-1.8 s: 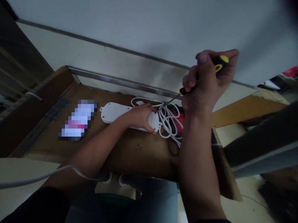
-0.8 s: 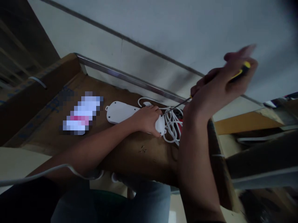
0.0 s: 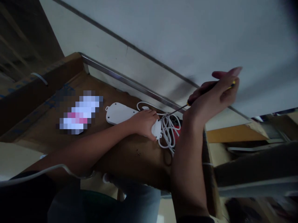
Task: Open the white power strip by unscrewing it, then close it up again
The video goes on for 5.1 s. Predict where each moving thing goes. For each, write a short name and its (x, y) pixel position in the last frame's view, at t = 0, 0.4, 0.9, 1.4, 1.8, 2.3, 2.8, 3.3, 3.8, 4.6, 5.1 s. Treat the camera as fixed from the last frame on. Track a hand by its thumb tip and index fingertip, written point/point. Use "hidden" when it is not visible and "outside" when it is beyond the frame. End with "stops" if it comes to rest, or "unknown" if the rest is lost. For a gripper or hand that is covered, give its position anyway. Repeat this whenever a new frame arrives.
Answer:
black and yellow screwdriver: (197, 99) (200, 107) (198, 95) (200, 99) (197, 95) (196, 97) (199, 102) (197, 99) (201, 104) (197, 97) (199, 99)
right hand: (239, 69)/(213, 77) (237, 84)/(220, 96) (234, 65)/(206, 79) (227, 72)/(217, 86) (226, 74)/(214, 80) (223, 69)/(215, 76) (221, 82)/(219, 88) (227, 73)/(217, 81) (233, 89)/(220, 96) (226, 78)/(211, 82) (215, 81)/(219, 88)

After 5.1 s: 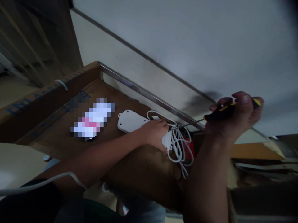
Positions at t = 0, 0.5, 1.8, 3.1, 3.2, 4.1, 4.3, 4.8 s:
black and yellow screwdriver: (218, 115) (220, 114) (253, 118) (223, 109) (222, 110) (220, 114) (216, 110) (218, 109)
right hand: (239, 99)/(241, 106) (265, 103)/(247, 96) outside/(265, 112) (254, 85)/(227, 103) (274, 89)/(231, 99) (268, 94)/(240, 102) (254, 88)/(228, 94) (249, 84)/(243, 96)

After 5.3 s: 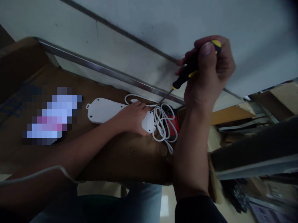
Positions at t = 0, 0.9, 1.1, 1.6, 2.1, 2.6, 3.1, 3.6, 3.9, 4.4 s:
black and yellow screwdriver: (186, 74) (197, 78) (190, 80) (197, 87) (191, 81) (190, 83) (188, 87) (186, 84) (223, 85) (183, 121)
left hand: (146, 134)/(148, 112) (147, 135)/(146, 112) (147, 135)/(147, 112) (147, 136)/(146, 112) (147, 137)/(146, 112) (148, 135)/(147, 114) (143, 136)/(145, 114) (144, 135)/(144, 114) (143, 136)/(146, 113) (141, 140)/(151, 117)
right hand: (207, 44)/(199, 47) (235, 45)/(204, 63) (213, 48)/(205, 53) (258, 56)/(216, 66) (206, 44)/(208, 56) (232, 36)/(206, 66) (217, 55)/(206, 74) (225, 36)/(204, 66) outside/(274, 53) (216, 90)/(206, 107)

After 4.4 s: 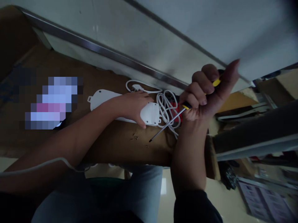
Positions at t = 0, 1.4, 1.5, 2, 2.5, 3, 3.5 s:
black and yellow screwdriver: (188, 105) (180, 107) (181, 107) (197, 100) (197, 98) stops
left hand: (143, 127)/(153, 104) (149, 98)/(147, 99) (149, 101)/(148, 102) (151, 107)/(155, 110) (148, 113)/(151, 121) stops
right hand: (228, 68)/(214, 88) (209, 63)/(198, 86) (215, 60)/(203, 85) (227, 79)/(227, 79) (247, 76)/(225, 85) (237, 77)/(231, 83) (240, 70)/(222, 81)

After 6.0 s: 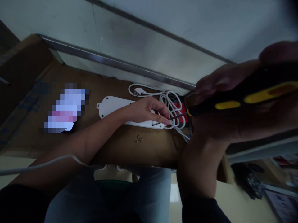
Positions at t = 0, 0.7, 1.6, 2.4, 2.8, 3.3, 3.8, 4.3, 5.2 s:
black and yellow screwdriver: (226, 102) hidden (241, 96) (233, 91) (208, 91) (212, 96) (224, 91) (198, 95) hidden
left hand: (170, 125)/(167, 123) (171, 130)/(165, 120) (172, 125)/(171, 125) (177, 126)/(164, 117) (173, 123)/(165, 119) (161, 134)/(164, 111) (154, 130)/(162, 106) (140, 123)/(134, 99) (137, 123)/(126, 102)

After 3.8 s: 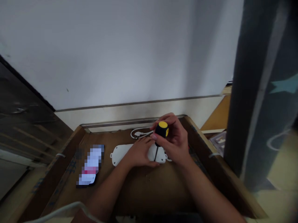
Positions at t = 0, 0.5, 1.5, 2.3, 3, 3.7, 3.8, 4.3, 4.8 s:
black and yellow screwdriver: (160, 136) (156, 137) hidden (157, 142) (162, 148) (160, 155) (158, 155) (156, 146) (157, 149)
left hand: (159, 166)/(159, 142) (146, 162)/(137, 142) (143, 163)/(131, 147) stops
right hand: (150, 136)/(161, 129) (148, 131)/(148, 121) unknown

